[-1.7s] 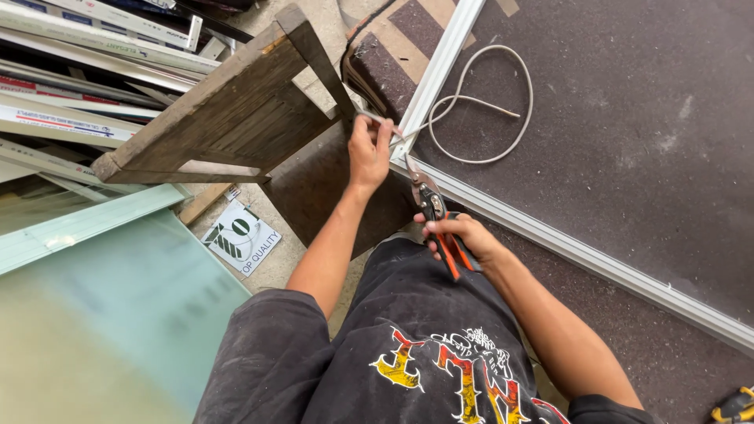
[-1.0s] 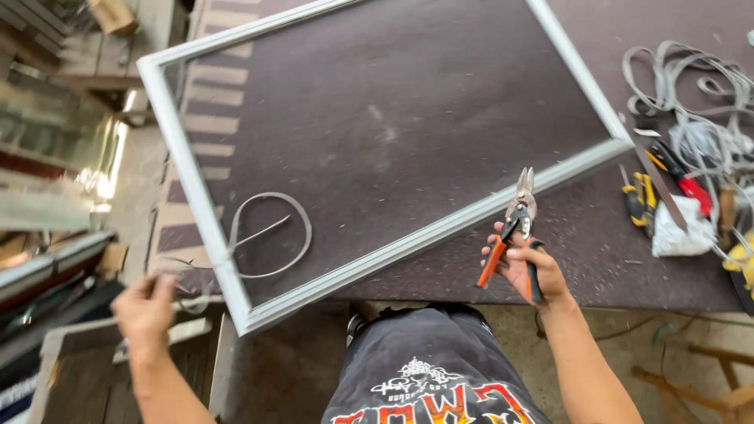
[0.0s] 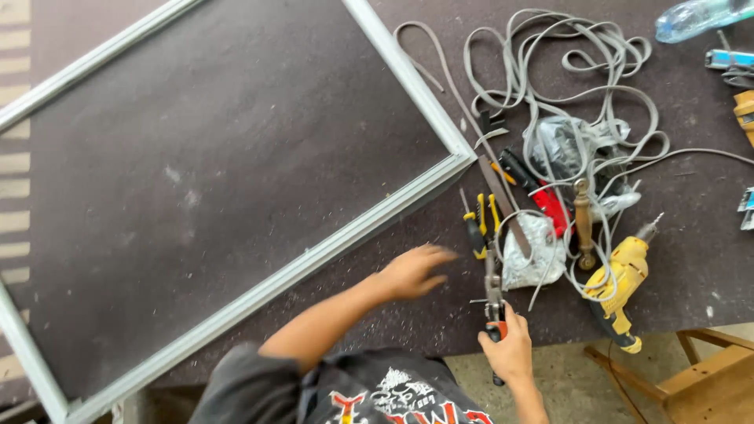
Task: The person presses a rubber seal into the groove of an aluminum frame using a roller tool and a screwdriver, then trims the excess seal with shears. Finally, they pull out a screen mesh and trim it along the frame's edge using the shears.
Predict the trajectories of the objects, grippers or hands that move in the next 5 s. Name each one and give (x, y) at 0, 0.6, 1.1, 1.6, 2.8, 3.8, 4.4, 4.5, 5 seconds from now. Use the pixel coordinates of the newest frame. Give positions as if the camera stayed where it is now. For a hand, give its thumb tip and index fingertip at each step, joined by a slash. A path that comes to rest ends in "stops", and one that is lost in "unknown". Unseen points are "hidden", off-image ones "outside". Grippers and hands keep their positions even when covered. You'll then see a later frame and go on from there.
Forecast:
orange and black handled shears: (495, 309) (517, 317) (517, 317) (517, 317) (517, 317) (517, 317) (402, 423) outside outside
aluminum frame with screen mesh: (200, 177) (178, 183) (175, 188) (200, 171) (293, 235) (293, 277) (284, 311) stops
left hand: (441, 281)/(454, 257) (315, 255)/(328, 260) (318, 252)/(325, 256) (292, 286)/(297, 285) (274, 354)/(247, 348) (295, 388)/(301, 390) (299, 393)/(272, 396) (299, 398)/(279, 383) (306, 399)/(309, 398)
right hand: (482, 332)/(506, 301) (449, 222)/(441, 210) (437, 139)/(445, 128) (534, 195)/(542, 194) (413, 379)/(420, 370) (577, 340)/(577, 269) outside/(413, 423) outside/(389, 420) outside

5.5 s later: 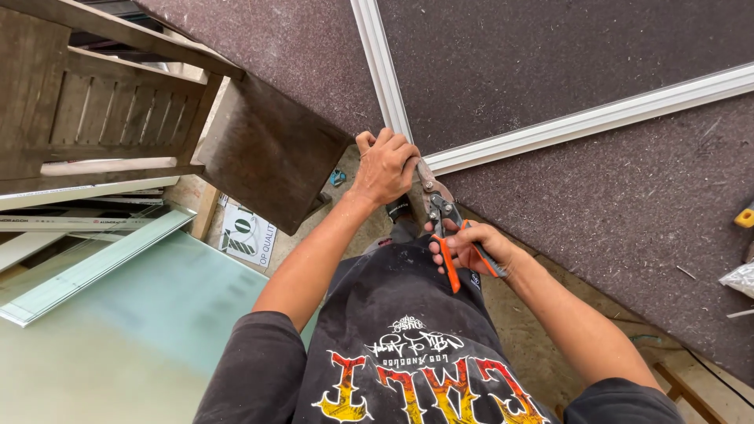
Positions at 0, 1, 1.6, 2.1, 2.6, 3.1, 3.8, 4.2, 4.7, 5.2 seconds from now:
orange and black handled shears: (444, 219) (447, 228) (439, 232) (450, 232) (447, 230) (448, 229) (445, 224) (443, 216) (441, 209) (448, 203)
left hand: (415, 158)/(415, 159) (410, 172)/(410, 181) (406, 170)/(411, 187) (417, 180)/(422, 196) (408, 164)/(420, 185) (410, 163)/(419, 178) (413, 164)/(422, 177) stops
right hand: (455, 246)/(428, 230) (456, 255)/(436, 233) (435, 257)/(427, 234) (445, 257)/(443, 244) (442, 256)/(440, 243) (456, 260)/(441, 243) (439, 249)/(436, 234) (437, 239)/(434, 223) (431, 233)/(435, 223) (443, 221)/(440, 211)

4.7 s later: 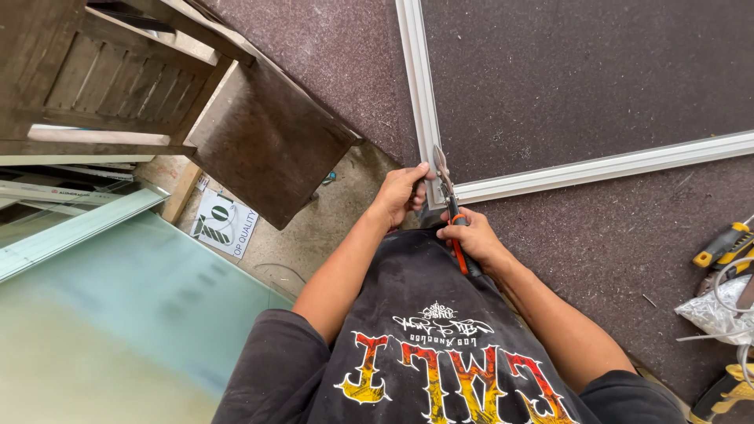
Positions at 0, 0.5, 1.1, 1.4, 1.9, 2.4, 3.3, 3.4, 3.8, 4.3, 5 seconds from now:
orange and black handled shears: (454, 210) (460, 203) (461, 190) (465, 175) (469, 174) (459, 173) (468, 177) (469, 173) (464, 148) (459, 147) (463, 130)
dark screen mesh strip: (429, 198) (427, 195) (429, 159) (438, 147) (441, 140) (423, 127) (426, 123) (422, 124) (421, 119) (419, 107) (412, 79)
left hand: (425, 164)/(432, 179) (426, 161)/(432, 174) (428, 130)/(434, 147) (434, 121)/(440, 139) (439, 120)/(443, 135) (426, 101)/(431, 118) (423, 105)/(430, 117) (421, 104)/(428, 115) (425, 101)/(428, 115) (425, 91)/(431, 104) (416, 69)/(421, 80)
right hand: (440, 232)/(443, 221) (452, 220)/(448, 210) (455, 213)/(449, 203) (459, 202)/(457, 192) (465, 196)/(458, 181) (452, 194)/(444, 180) (474, 200)/(459, 185) (479, 198)/(458, 185) (470, 173)/(452, 160) (455, 172)/(448, 156) (458, 154)/(453, 139)

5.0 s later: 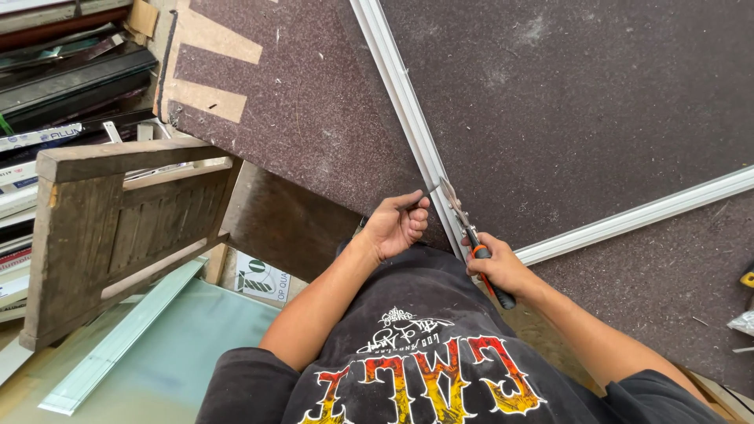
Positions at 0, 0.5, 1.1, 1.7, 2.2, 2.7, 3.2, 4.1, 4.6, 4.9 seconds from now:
orange and black handled shears: (471, 237) (471, 229) (469, 210) (468, 196) (465, 183) (457, 167) (454, 157) (440, 121) (433, 109) (437, 107)
dark screen mesh strip: (415, 203) (405, 204) (405, 206) (397, 206) (386, 204) (376, 207) (370, 204) (360, 206) (361, 211) (353, 213)
left hand: (417, 192)/(423, 204) (410, 192)/(415, 204) (409, 190)/(415, 202) (403, 190)/(407, 203) (388, 188)/(389, 202) (379, 186)/(380, 201) (367, 186)/(366, 202) (359, 190)/(357, 209) (358, 192)/(358, 211) (350, 193)/(349, 215)
right hand: (469, 265)/(462, 243) (465, 257)/(460, 241) (464, 237)/(459, 223) (462, 221)/(457, 208) (458, 210)/(455, 196) (454, 197)/(450, 183) (448, 186)/(446, 170) (435, 155)/(432, 138) (426, 143)/(425, 128) (430, 139)/(430, 127)

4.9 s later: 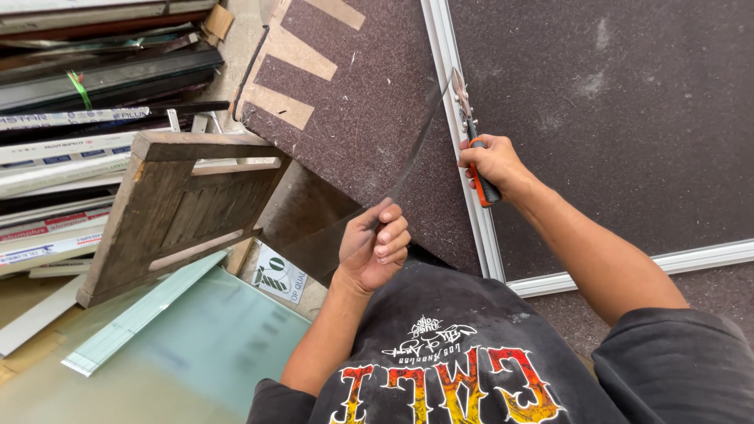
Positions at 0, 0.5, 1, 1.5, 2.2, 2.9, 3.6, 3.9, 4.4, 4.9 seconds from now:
orange and black handled shears: (472, 134) (531, 302) (551, 278) (595, 289) (635, 309) (480, 301) (456, 258) (458, 259) (461, 262) (451, 253)
aluminum frame with screen mesh: (619, 115) (619, 115) (564, 48) (563, 27) (565, 101) (532, 109) stops
dark screen mesh strip: (377, 219) (411, 162) (411, 162) (411, 162) (386, 216) (361, 270) (342, 246) (338, 242) (334, 237) (322, 239)
left hand: (383, 199)/(381, 220) (426, 219)/(441, 213) (489, 180)/(443, 176) (477, 156)/(467, 159) (481, 271)/(470, 279) (380, 256)/(384, 246) (359, 240)/(364, 236) (358, 245)/(361, 240) (359, 245)/(361, 240) (353, 249)/(357, 243)
right hand: (460, 163)/(461, 152) (509, 328)/(512, 295) (532, 287)/(543, 274) (575, 292)/(575, 289) (619, 330)/(620, 317) (485, 326)/(475, 295) (466, 283)/(458, 270) (467, 283)/(458, 271) (466, 287)/(456, 266) (453, 276)/(448, 262)

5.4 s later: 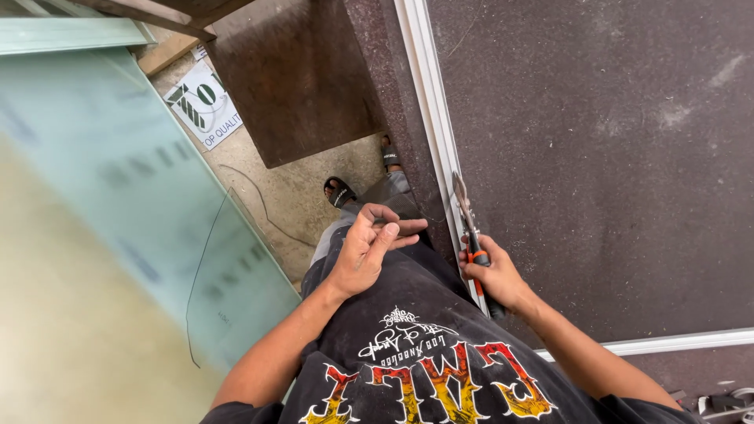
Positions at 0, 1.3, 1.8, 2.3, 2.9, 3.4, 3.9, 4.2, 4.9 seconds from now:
orange and black handled shears: (474, 239) (468, 214) (466, 201) (465, 180) (462, 152) (454, 134) (445, 136) (446, 130) (440, 103)
dark screen mesh strip: (395, 212) (350, 193) (351, 201) (350, 200) (351, 190) (327, 185) (310, 189) (304, 193) (294, 194)
left hand: (392, 225)/(397, 217) (357, 221)/(361, 212) (341, 226)/(345, 218) (338, 219)/(343, 214) (329, 206)/(334, 202) (313, 191)/(319, 189) (289, 209)/(295, 203) (282, 213)/(288, 206) (271, 217)/(278, 209)
right hand: (464, 266)/(460, 243) (460, 243)/(456, 219) (454, 228)/(451, 212) (453, 209)/(451, 188) (449, 186)/(450, 167) (443, 163)/(443, 150) (434, 163)/(433, 151) (436, 157)/(433, 145) (430, 134)/(428, 120)

